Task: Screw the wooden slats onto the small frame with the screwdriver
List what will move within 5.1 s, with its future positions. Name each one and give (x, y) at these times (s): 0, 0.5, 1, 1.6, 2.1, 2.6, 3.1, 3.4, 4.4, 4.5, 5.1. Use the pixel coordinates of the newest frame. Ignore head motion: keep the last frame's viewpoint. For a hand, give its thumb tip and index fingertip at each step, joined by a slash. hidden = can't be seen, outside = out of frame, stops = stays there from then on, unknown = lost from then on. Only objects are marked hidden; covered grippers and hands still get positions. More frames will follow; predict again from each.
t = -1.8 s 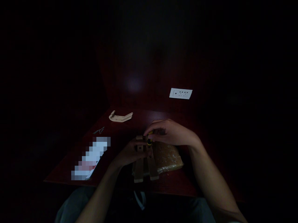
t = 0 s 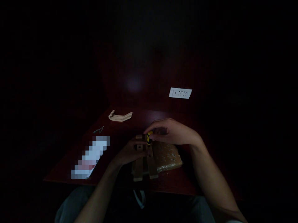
left hand: (151, 153)/(150, 145) (151, 152)/(151, 144) (151, 153)/(151, 145) (151, 152)/(151, 145) (151, 152)/(150, 145) (150, 152)/(150, 145) (149, 148)/(151, 145) stops

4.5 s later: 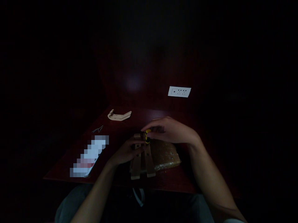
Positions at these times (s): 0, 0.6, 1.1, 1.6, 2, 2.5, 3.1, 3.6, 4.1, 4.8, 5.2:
yellow and black screwdriver: (147, 137) (147, 138) (148, 136) (147, 137) (147, 137) (146, 137) (147, 137) (147, 137) (154, 137) (177, 138) (178, 142)
right hand: (150, 135)/(142, 133) (147, 135)/(141, 135) (143, 136)/(144, 132) (148, 135)/(146, 132) (148, 136)/(143, 134) (147, 136)/(139, 133) (147, 138)/(143, 134) (146, 138)/(144, 135) (153, 141)/(155, 140) (179, 142)/(182, 141) (181, 147)/(183, 146)

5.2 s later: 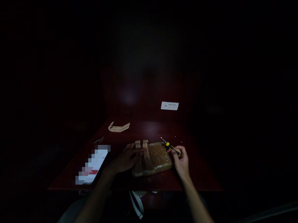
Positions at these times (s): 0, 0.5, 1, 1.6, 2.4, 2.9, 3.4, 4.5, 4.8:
yellow and black screwdriver: (170, 146) (171, 149) (169, 149) (170, 149) (170, 148) (170, 148) (174, 144) (163, 140) (165, 141)
small dark screw: hidden hidden hidden hidden (113, 122) (148, 147) hidden hidden hidden
left hand: (142, 154)/(147, 150) (127, 136)/(128, 136) (103, 136)/(102, 138) (103, 140)/(105, 137) (114, 121)/(115, 117) (146, 149)/(148, 149) (145, 154)/(150, 155) stops
right hand: (173, 150)/(175, 150) (171, 152)/(174, 151) (169, 153)/(173, 151) (170, 153)/(173, 151) (171, 152)/(174, 150) (172, 152)/(174, 149) (175, 146)/(177, 144) (161, 137)/(163, 140) (163, 137)/(165, 140)

